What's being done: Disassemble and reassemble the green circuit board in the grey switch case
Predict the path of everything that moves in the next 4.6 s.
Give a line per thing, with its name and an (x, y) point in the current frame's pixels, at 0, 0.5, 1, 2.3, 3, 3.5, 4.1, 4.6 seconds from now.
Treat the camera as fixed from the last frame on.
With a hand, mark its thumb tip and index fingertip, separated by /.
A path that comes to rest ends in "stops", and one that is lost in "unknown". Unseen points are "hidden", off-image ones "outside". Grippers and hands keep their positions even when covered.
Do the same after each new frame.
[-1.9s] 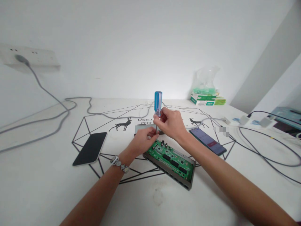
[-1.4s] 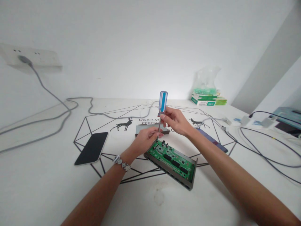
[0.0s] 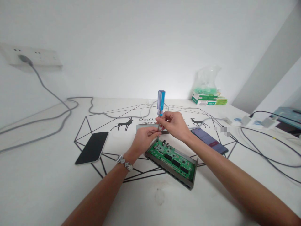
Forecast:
right hand: (156, 119)/(159, 124) (157, 118)/(155, 124) (159, 123)/(160, 121) (157, 123)/(160, 125) (156, 123)/(155, 126) (159, 123)/(159, 125) (156, 125)/(159, 122) (159, 125)/(156, 123)

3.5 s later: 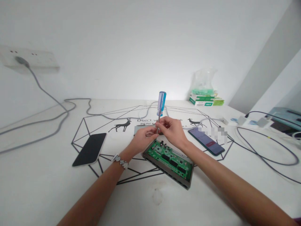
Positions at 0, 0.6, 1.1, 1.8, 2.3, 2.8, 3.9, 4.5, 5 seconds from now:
blue-handled screwdriver: (159, 116) (156, 116) (156, 115) (157, 115) (158, 116) (166, 110) (185, 131) stops
left hand: (160, 136)/(161, 134) (159, 136)/(159, 136) (158, 138)/(161, 135) (158, 137)/(158, 136) (155, 138)/(154, 138) (150, 141)/(150, 142) (155, 146)/(155, 147) (157, 143)/(156, 144) (156, 142)/(156, 143)
right hand: (157, 124)/(157, 126) (154, 126)/(157, 123) (157, 126)/(154, 124) (156, 127)/(153, 127) (155, 130)/(157, 132) (159, 128)/(159, 129) (169, 137)/(174, 136) stops

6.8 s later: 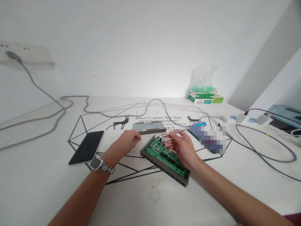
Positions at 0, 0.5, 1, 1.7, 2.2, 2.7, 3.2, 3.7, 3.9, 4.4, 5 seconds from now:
blue-handled screwdriver: (184, 130) (188, 126) (195, 122) (205, 119) (188, 120) (172, 111) (157, 110) (155, 113) (156, 113) (156, 114) (158, 114)
grey switch case with green circuit board: (167, 160) (170, 161) (167, 157) (165, 168) (164, 165) stops
left hand: (138, 139)/(140, 142) (164, 173)/(156, 154) (176, 167)/(168, 168) (173, 138)/(172, 138) (163, 136)/(157, 139) (156, 133)/(159, 133) (155, 135)/(157, 136) (155, 135)/(158, 136) (155, 135)/(158, 136) (155, 136)/(157, 138) (156, 135)/(156, 138)
right hand: (169, 132)/(172, 134) (174, 128)/(177, 129) (180, 123)/(183, 125) (184, 122)/(189, 122) (172, 129)/(176, 127) (158, 128)/(159, 119) (149, 119)/(150, 117) (150, 119)/(152, 125) (150, 118)/(153, 125) (149, 120)/(152, 123) (152, 114)/(161, 120)

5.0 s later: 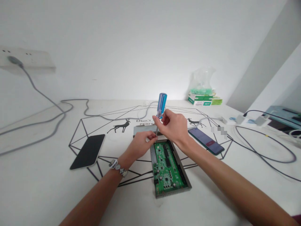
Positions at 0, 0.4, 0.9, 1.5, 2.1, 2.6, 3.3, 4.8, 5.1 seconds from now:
left hand: (158, 138)/(157, 141) (157, 138)/(156, 140) (157, 138)/(155, 141) (158, 137)/(158, 140) (157, 138)/(156, 141) (157, 138)/(156, 141) (158, 135)/(160, 134) (160, 135)/(160, 135) (160, 135)/(161, 137)
right hand: (154, 117)/(163, 122) (154, 116)/(161, 121) (156, 116)/(161, 120) (154, 116)/(162, 122) (153, 117)/(159, 121) (152, 118)/(158, 123) (154, 116)/(156, 117) (156, 125)/(152, 126) (154, 125)/(154, 125)

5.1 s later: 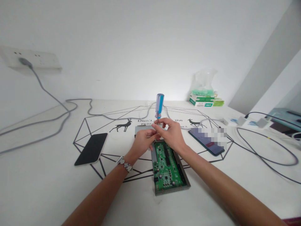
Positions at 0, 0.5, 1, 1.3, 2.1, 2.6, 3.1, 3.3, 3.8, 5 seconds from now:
blue-handled screwdriver: (158, 117) (157, 117) (159, 118) (158, 116) (161, 117) (159, 116) (157, 116) (159, 116) (158, 116) (184, 132)
left hand: (161, 135)/(161, 137) (159, 135)/(158, 136) (163, 135)/(163, 136) (159, 136)/(157, 135) (161, 136)/(160, 136) (158, 137)/(159, 137) (158, 137)/(157, 137) (157, 137)/(158, 138) (151, 138)/(148, 140) (157, 148)/(156, 147)
right hand: (155, 125)/(155, 125) (157, 126)/(156, 126) (155, 126)/(156, 128) (158, 126)/(158, 126) (157, 127)/(159, 128) (158, 127)/(153, 126) (158, 128)/(158, 128) (158, 129)/(158, 127) (156, 134)/(156, 135) (170, 137)/(173, 135)

